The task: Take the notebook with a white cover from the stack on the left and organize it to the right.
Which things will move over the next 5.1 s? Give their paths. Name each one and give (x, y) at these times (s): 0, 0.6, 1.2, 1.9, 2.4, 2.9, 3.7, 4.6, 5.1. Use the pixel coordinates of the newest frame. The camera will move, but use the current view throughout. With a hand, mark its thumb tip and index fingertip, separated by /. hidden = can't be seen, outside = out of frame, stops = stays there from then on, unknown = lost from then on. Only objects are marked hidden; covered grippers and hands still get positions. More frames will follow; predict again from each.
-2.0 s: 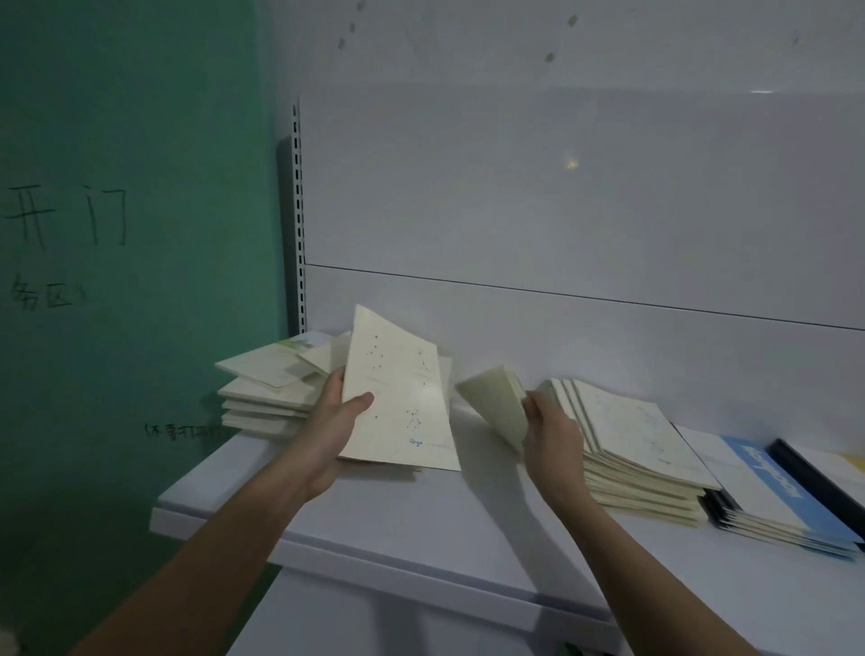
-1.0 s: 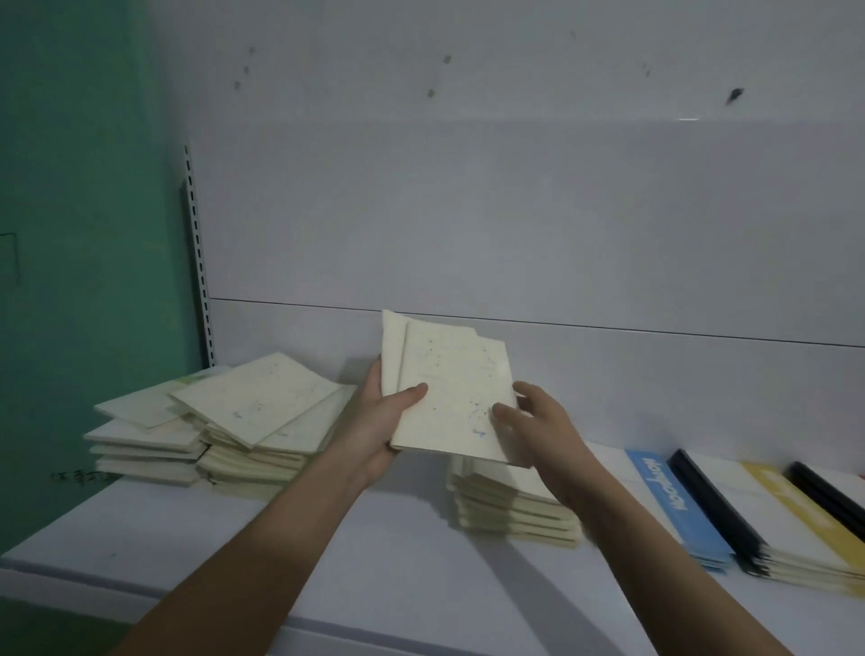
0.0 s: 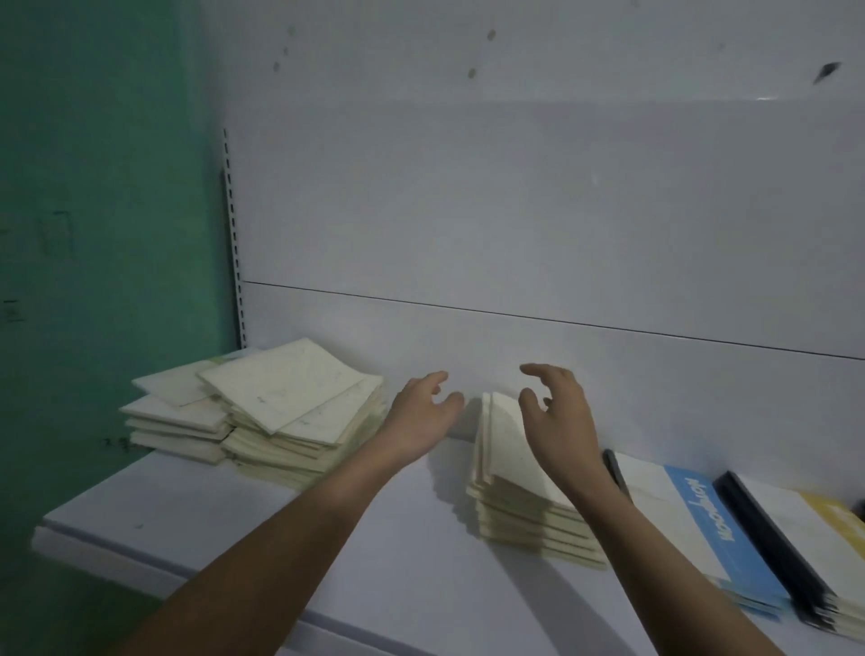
cream patterned notebook: (281, 383) (281, 383) (297, 387) (232, 382) (230, 385) (229, 409) (199, 388) (227, 382) (307, 397)
cream patterned notebook: (333, 417) hidden hidden (298, 383) (293, 380) (207, 378) (193, 373) (193, 360) (262, 352)
plain cream notebook: hidden hidden hidden hidden hidden (238, 386) (278, 386) (177, 353) (276, 388)
left hand: (457, 388)/(446, 369) (216, 347)/(227, 341) (206, 341)/(226, 358) (166, 374)/(183, 363) (163, 378)/(178, 369) (195, 342)/(225, 367) (149, 369)/(172, 365) (188, 350)/(217, 355) (255, 380)/(273, 377)
right hand: (528, 391)/(518, 365) (211, 399)/(261, 363) (255, 379)/(248, 355) (232, 439)/(293, 390) (289, 376)/(275, 383) (170, 402)/(183, 368) (241, 432)/(277, 411) (161, 400)/(175, 371) (299, 427)/(305, 406)

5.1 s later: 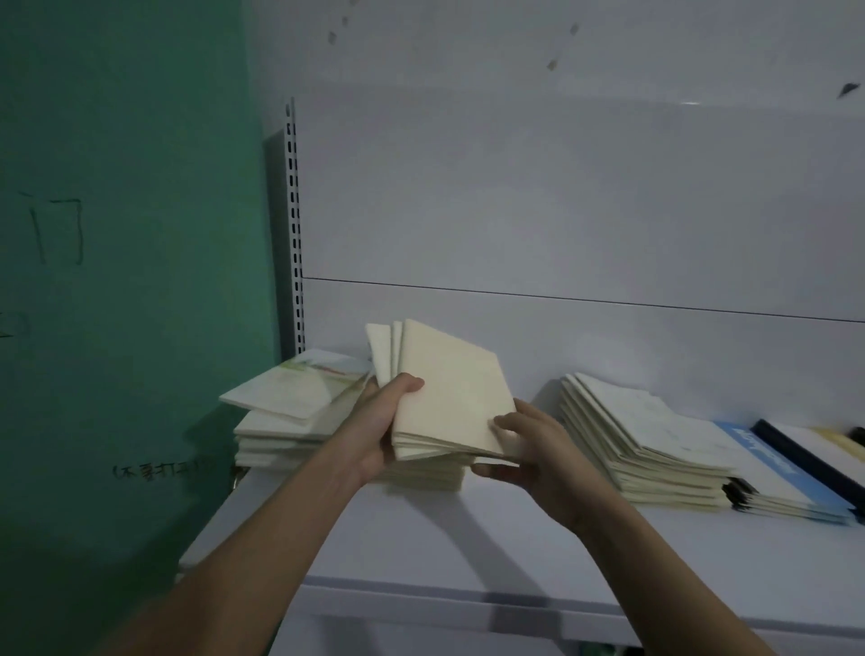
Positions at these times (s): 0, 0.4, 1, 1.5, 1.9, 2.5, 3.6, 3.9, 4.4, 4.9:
cream patterned notebook: (426, 395) (543, 462) (531, 471) hidden hidden hidden hidden hidden hidden hidden
plain cream notebook: (453, 390) (565, 461) (535, 464) (522, 450) stops
cream patterned notebook: (433, 397) (433, 397) (433, 397) (433, 397) (433, 397) (419, 397) (299, 372) (288, 379) (311, 415) (274, 402)
cream notebook: hidden hidden hidden hidden hidden hidden (408, 387) (411, 396) (362, 388) (303, 391)
left hand: (424, 383)/(420, 379) (542, 491)/(534, 461) (522, 493)/(516, 471) (516, 492)/(499, 450) (486, 462)/(507, 450) (357, 394)/(362, 380) (287, 382)/(295, 370) (270, 389)/(278, 380) (324, 360)/(346, 382) (278, 391)/(286, 385)
right hand: (494, 425)/(480, 405) (599, 508)/(603, 461) (569, 492)/(564, 462) (553, 468)/(554, 451) (538, 452)/(527, 432) (389, 451)/(411, 414) (370, 439)/(397, 396) (403, 430)/(404, 411) (363, 413)/(345, 380) (388, 415)/(402, 394)

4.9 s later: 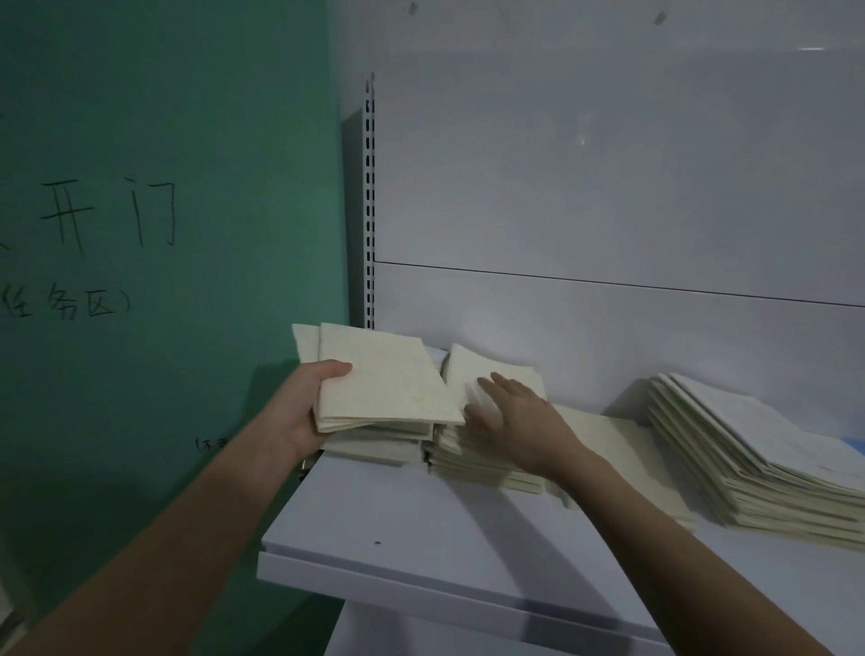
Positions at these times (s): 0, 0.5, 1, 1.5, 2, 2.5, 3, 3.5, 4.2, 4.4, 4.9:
cream patterned notebook: (358, 385) (358, 395) (405, 406) (514, 409) (630, 435) (617, 452) hidden hidden hidden hidden hidden
cream notebook: (383, 376) (383, 387) (398, 379) (485, 363) hidden hidden hidden hidden hidden hidden hidden
cream notebook: (487, 381) (491, 387) (478, 412) (570, 422) (670, 431) (652, 443) (660, 469) stops
cream notebook: hidden hidden hidden hidden (554, 402) (554, 402) (554, 402) (518, 397) (465, 407) (416, 387) (392, 392)
left hand: (358, 375)/(365, 369) (354, 384)/(363, 380) (431, 374)/(437, 383) (510, 388)/(494, 380) (600, 432)/(574, 407) (618, 445)/(573, 407) (514, 376)/(509, 350) (432, 380)/(438, 371) (421, 404)/(425, 379) (384, 388)/(378, 358) (366, 400)/(361, 356)
right hand: (469, 406)/(480, 385) (508, 379)/(495, 378) (449, 447)/(434, 406) (592, 450)/(588, 447) (708, 459)/(683, 426) (655, 476)/(657, 446) (598, 403)/(579, 392) (464, 449)/(487, 413) (461, 442)/(442, 410) (490, 408)/(489, 393) (503, 441)/(494, 414)

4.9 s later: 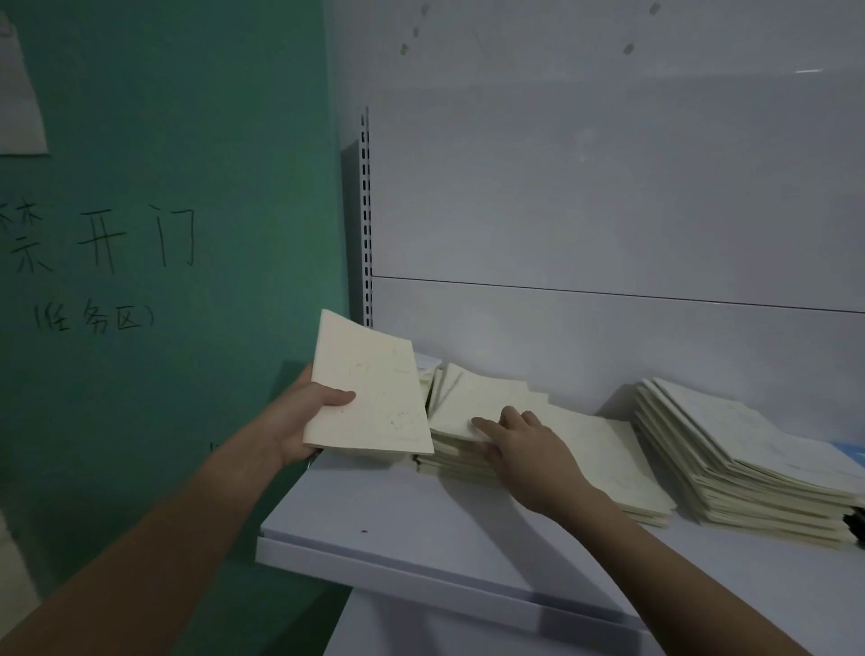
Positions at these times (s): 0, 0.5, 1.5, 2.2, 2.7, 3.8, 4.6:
cream notebook: (368, 388) (397, 432) (359, 385) (415, 394) (526, 387) hidden hidden
cream notebook: (484, 406) (434, 403) (389, 394) (409, 371) (485, 350) hidden hidden
cream notebook: hidden (498, 399) (485, 404) (458, 389) (538, 387) (595, 442) (594, 444)
left hand: (355, 400)/(351, 361) (388, 381)/(405, 394) (368, 389)/(367, 364) (440, 389)/(432, 369) (506, 380)/(497, 372) (544, 494)/(559, 475) (531, 495)/(550, 476)
right hand: (481, 438)/(474, 414) (448, 442)/(424, 412) (487, 422)/(480, 415) (454, 433)/(439, 401) (575, 425)/(582, 418) (637, 480)/(652, 452) (660, 501)/(648, 470)

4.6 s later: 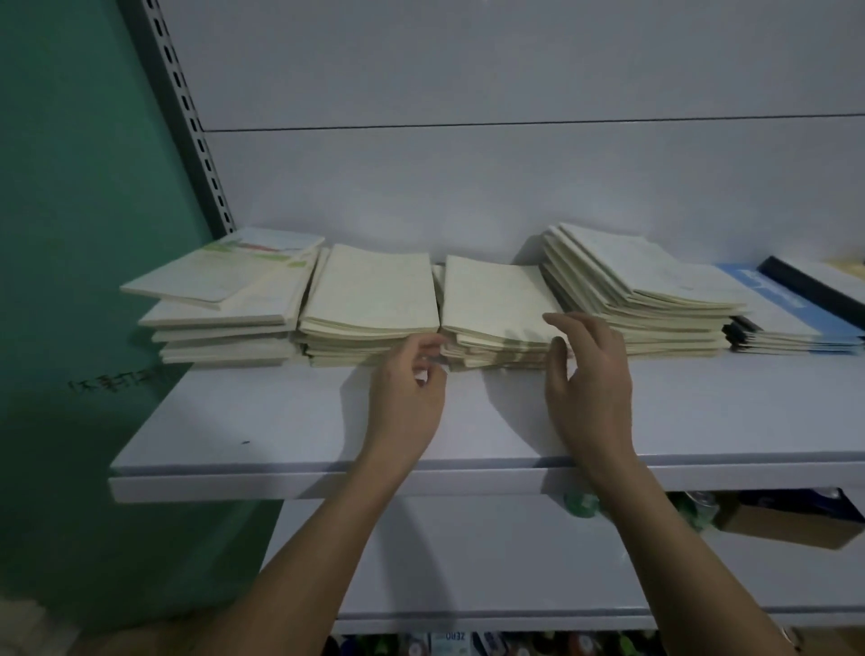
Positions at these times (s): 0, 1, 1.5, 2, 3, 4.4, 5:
cream notebook: (374, 289) (335, 276) (247, 237) (222, 261) (218, 253) (323, 224) (472, 280)
cream notebook: hidden hidden (346, 276) (333, 282) (222, 248) (285, 180) (436, 246)
cream notebook: hidden hidden hidden hidden (330, 280) (366, 208) (494, 276)
left hand: (432, 365)/(449, 341) (261, 247)/(278, 248) (241, 245)/(262, 246) (179, 270)/(185, 213) (195, 234)/(192, 207) (342, 209)/(312, 187) (460, 278)/(447, 257)
right hand: (561, 344)/(550, 316) (361, 282)/(348, 260) (258, 325)/(259, 235) (330, 310)/(336, 288) (332, 284)/(345, 262) (363, 244)/(345, 219) (554, 292)/(546, 264)

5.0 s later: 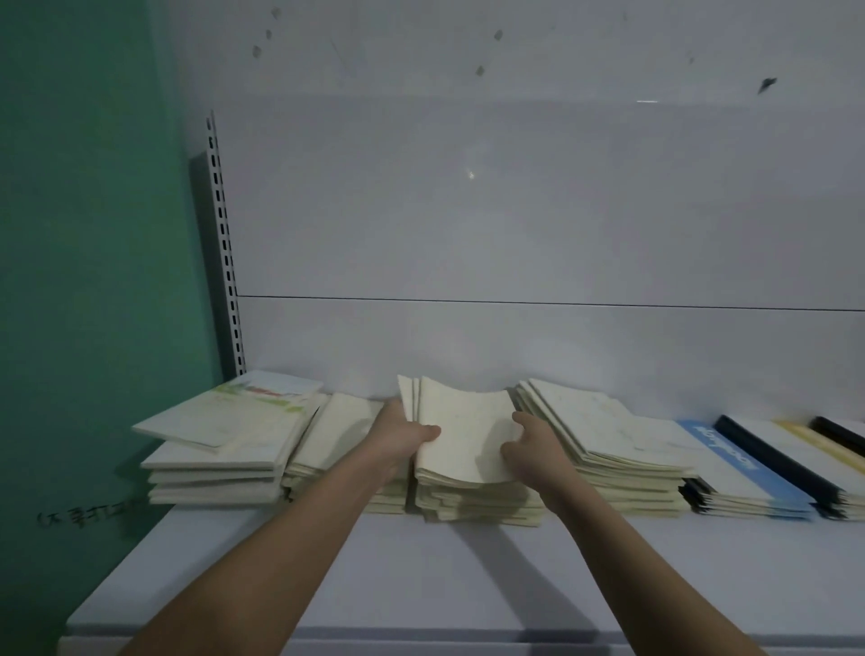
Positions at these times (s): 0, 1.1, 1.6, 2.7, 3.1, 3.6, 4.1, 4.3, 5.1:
cream notebook: (468, 430) (489, 446) stops
cream notebook: (338, 433) (338, 433) (306, 436) (174, 414) (138, 415) (168, 416) (133, 404) (123, 400) (94, 410)
cream patterned notebook: hidden hidden hidden (324, 427) (341, 437) (290, 382) (242, 393) (249, 394) (231, 403)
cream notebook: hidden hidden hidden hidden hidden hidden (263, 435) (263, 435) (266, 406)
left hand: (437, 432)/(426, 412) (284, 401)/(293, 392) (241, 435)/(261, 422) (208, 409)/(217, 374) (184, 416)/(197, 378) (227, 395)/(234, 368) (234, 393)/(237, 365) (212, 390)/(221, 358) (199, 397)/(200, 364)
right hand: (520, 450)/(514, 420) (344, 445)/(346, 423) (304, 483)/(336, 459) (306, 440)/(327, 411) (327, 482)/(329, 450) (307, 392)/(305, 376) (236, 422)/(245, 398) (313, 426)/(328, 408) (352, 395)/(332, 408)

